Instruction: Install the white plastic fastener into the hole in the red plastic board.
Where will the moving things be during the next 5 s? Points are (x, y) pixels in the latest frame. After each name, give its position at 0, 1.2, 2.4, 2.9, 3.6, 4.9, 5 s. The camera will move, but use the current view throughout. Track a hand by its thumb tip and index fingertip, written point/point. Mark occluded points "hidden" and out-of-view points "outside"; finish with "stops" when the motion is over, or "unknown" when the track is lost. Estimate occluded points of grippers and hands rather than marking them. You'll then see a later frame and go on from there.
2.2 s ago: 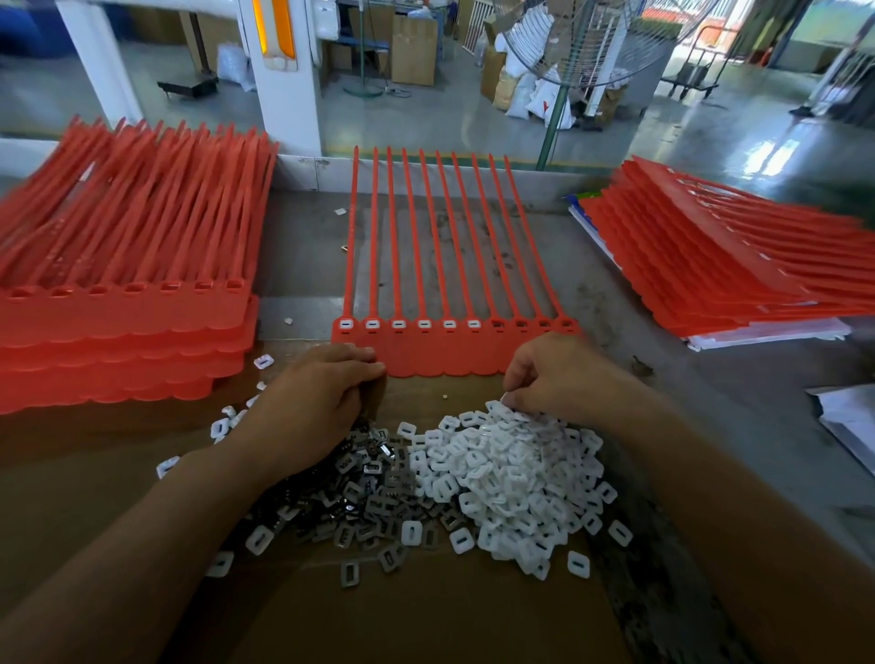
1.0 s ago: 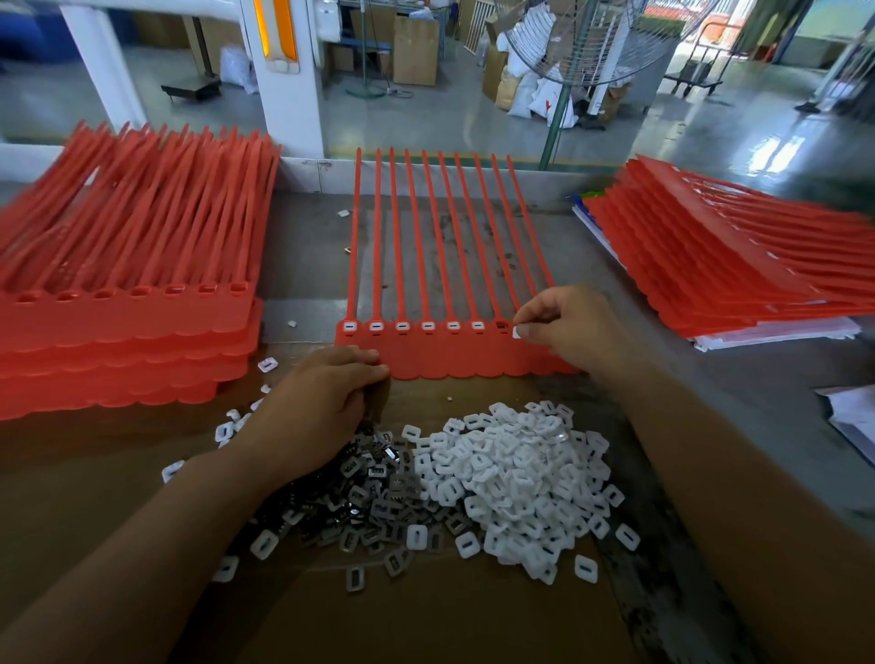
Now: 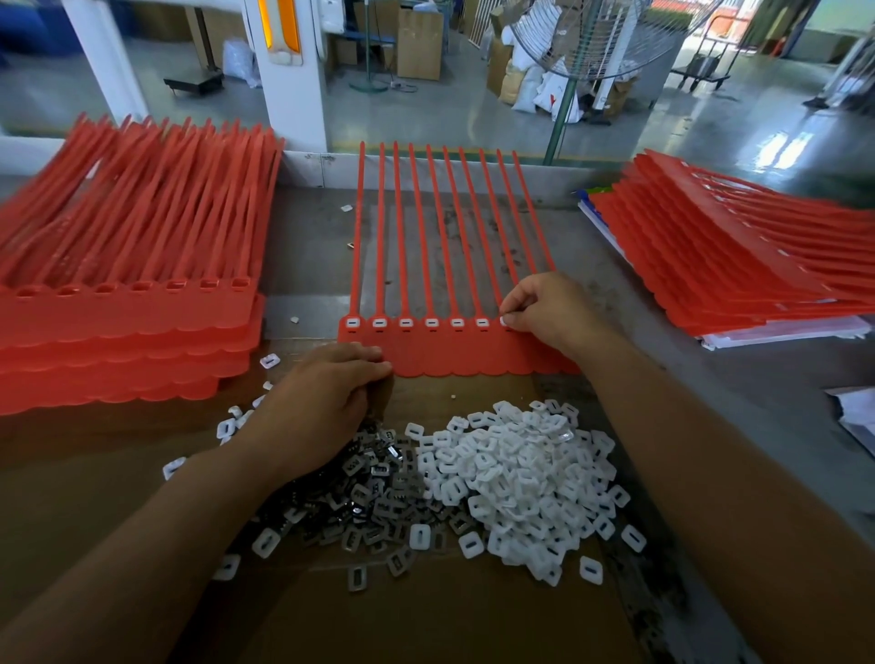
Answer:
white plastic fastener: hidden hidden (528, 383) (540, 318) (529, 321) stops
right hand: (498, 321)/(501, 311) (506, 310)/(507, 303) (519, 378)/(514, 378) (541, 309)/(532, 305) (525, 317)/(523, 307) (528, 319)/(527, 312) (529, 322)/(526, 313)

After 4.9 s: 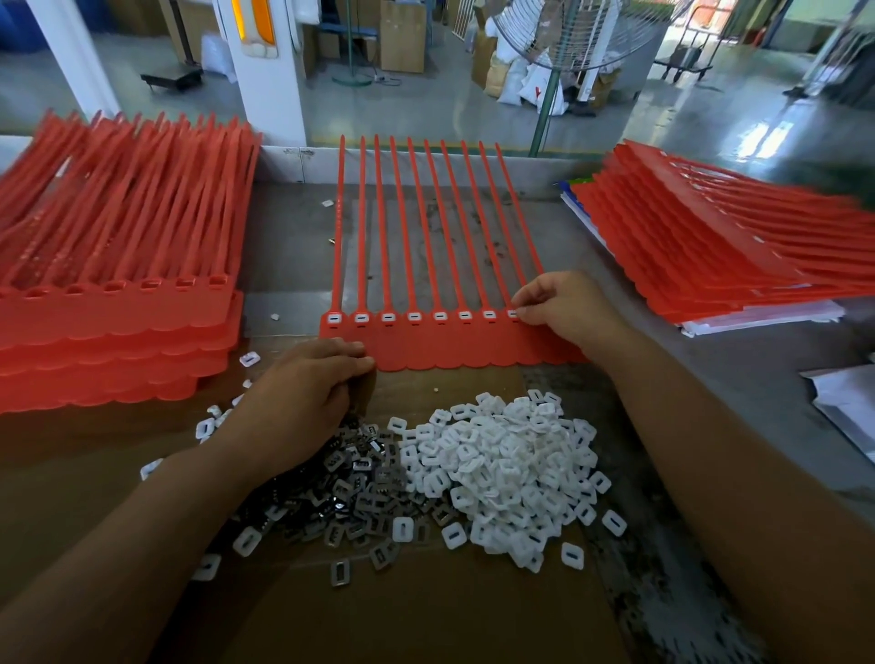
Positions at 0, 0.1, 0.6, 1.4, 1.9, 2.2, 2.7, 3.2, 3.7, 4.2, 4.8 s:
white plastic fastener: hidden hidden (482, 402) (514, 342) (548, 302) (536, 311) stops
white plastic fastener: hidden hidden hidden hidden hidden hidden hidden hidden hidden (508, 402) (539, 346)
right hand: (510, 311)/(509, 304) (511, 314)/(508, 306) (478, 410)/(482, 401) (508, 334)/(511, 340) (543, 299)/(540, 294) (530, 307)/(526, 303) (528, 315)/(531, 299) (528, 315)/(537, 294) (530, 314)/(529, 307) (502, 412)/(497, 398) (508, 379)/(511, 371)

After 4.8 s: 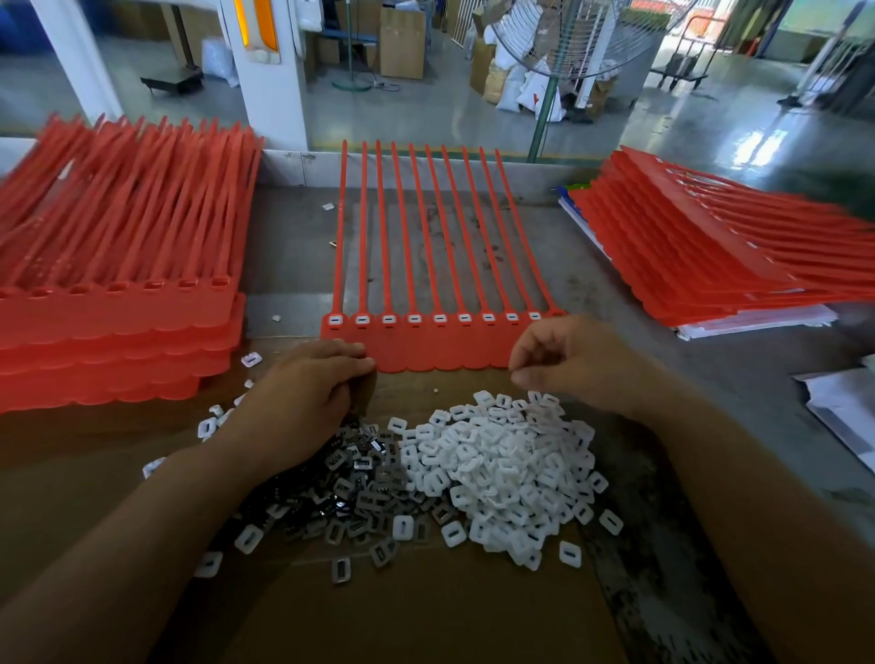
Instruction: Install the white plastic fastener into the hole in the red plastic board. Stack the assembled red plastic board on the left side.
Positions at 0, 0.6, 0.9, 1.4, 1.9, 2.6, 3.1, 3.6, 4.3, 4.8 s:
red plastic seal board: (443, 337) (443, 337) (443, 337) (443, 337) (443, 337) (441, 331) (431, 281) (411, 265) stops
red plastic seal board: (96, 305) (96, 305) (96, 305) (96, 305) (96, 305) (96, 305) (96, 305) (96, 305) (45, 313) (28, 299)
white plastic fastener: (538, 350) (559, 312) (556, 316) (555, 317) (552, 315) (522, 260) stops
left hand: (339, 373)/(373, 346) (337, 377)/(371, 349) (334, 378)/(371, 350) (336, 379)/(373, 352) (337, 376)/(374, 349) (365, 364)/(378, 337) (365, 364)/(376, 342) (336, 359)/(359, 345) (304, 345)/(304, 347) (294, 346)/(301, 367)
right hand: (507, 382)/(511, 375) (561, 309)/(551, 302) (555, 313)/(546, 308) (552, 319)/(545, 298) (549, 314)/(547, 300) (445, 366)/(438, 369) (427, 313)/(432, 309) (369, 303)/(367, 310) (207, 306)/(238, 314) (196, 276)/(180, 262)

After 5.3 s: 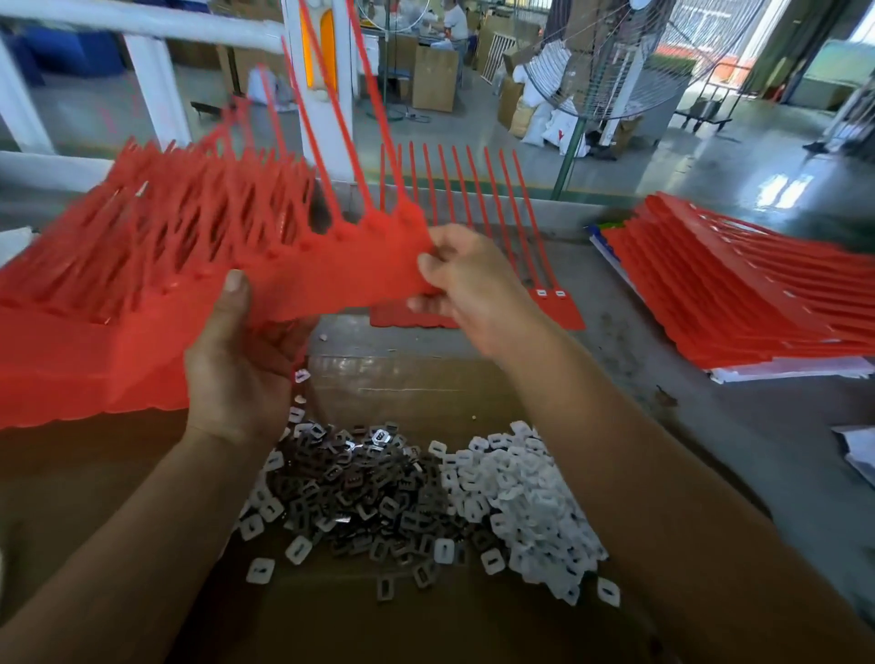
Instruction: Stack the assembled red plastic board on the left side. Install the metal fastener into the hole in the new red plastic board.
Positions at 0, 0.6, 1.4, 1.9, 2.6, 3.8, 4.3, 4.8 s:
red plastic seal board: (280, 285) (485, 328) (477, 342) (477, 346) (486, 348) (492, 345) (474, 357) (482, 343)
small metal fastener: hidden hidden hidden hidden hidden (451, 399) (423, 328) (382, 322)
left hand: (244, 272)/(274, 262) (354, 349)/(360, 297) (341, 364)/(364, 344) (379, 374)/(395, 348) (398, 381)/(404, 346) (398, 385)/(412, 354) stops
right hand: (418, 260)/(403, 243) (599, 348)/(597, 334) (588, 340)/(596, 330) (578, 352)/(586, 339) (449, 438)/(438, 430) (452, 393)/(446, 390) (426, 328)/(419, 328) (385, 312)/(381, 321)

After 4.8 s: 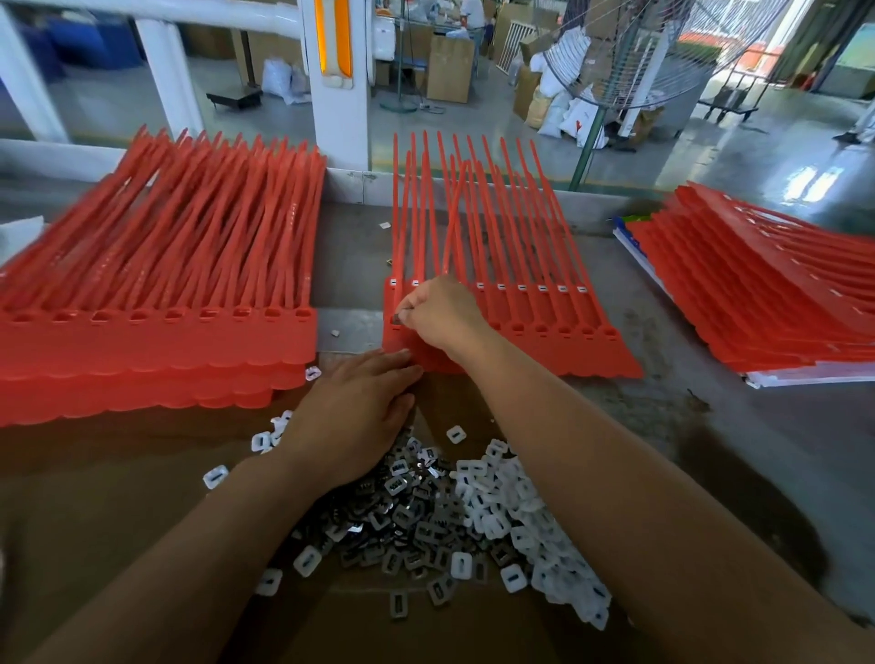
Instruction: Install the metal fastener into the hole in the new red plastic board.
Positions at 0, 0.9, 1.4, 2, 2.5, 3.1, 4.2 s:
red plastic seal board: (509, 345) (528, 363) (535, 362) stops
small metal fastener: (396, 318) (396, 337) stops
small metal fastener: hidden hidden hidden hidden (439, 465) (453, 397) (429, 322)
left hand: (415, 385)/(430, 350) (412, 392)/(437, 370) stops
right hand: (400, 308)/(396, 317) (398, 327)/(398, 329) (405, 325)/(401, 324) (429, 412)/(425, 411) (431, 463)/(428, 457) (448, 398)/(441, 395) (431, 317)/(422, 314)

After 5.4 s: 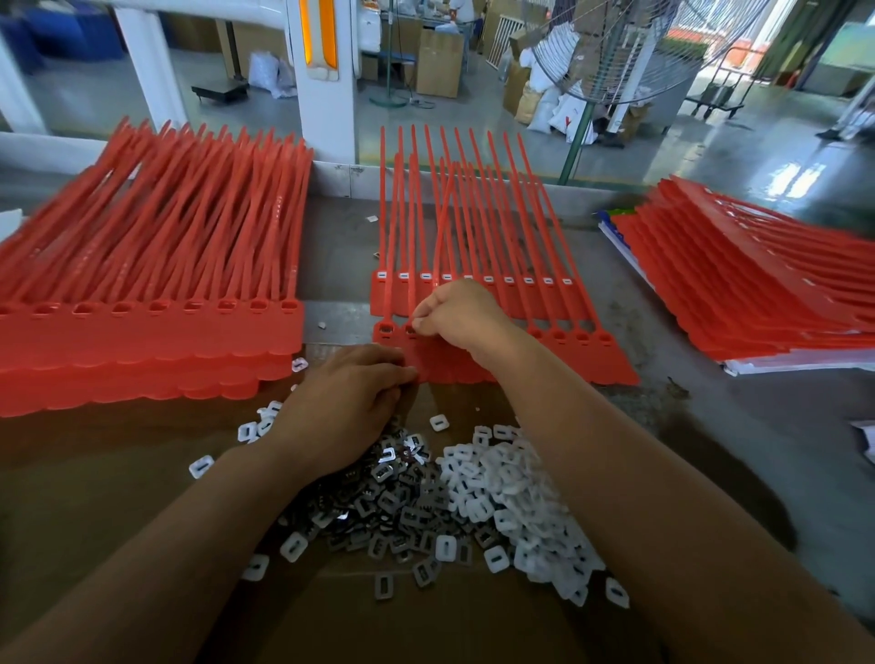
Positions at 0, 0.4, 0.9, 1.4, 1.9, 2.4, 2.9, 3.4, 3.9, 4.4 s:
small metal fastener: hidden hidden (409, 431) (419, 412) (453, 315) (436, 325) stops
right hand: (417, 323)/(411, 319) (410, 389)/(400, 385) (405, 434)/(392, 424) (418, 412)/(405, 409) (457, 315)/(444, 318) (437, 321)/(429, 324) (447, 320)/(440, 323) (437, 327)/(430, 320) (416, 449)/(402, 435) (423, 436)/(410, 439)

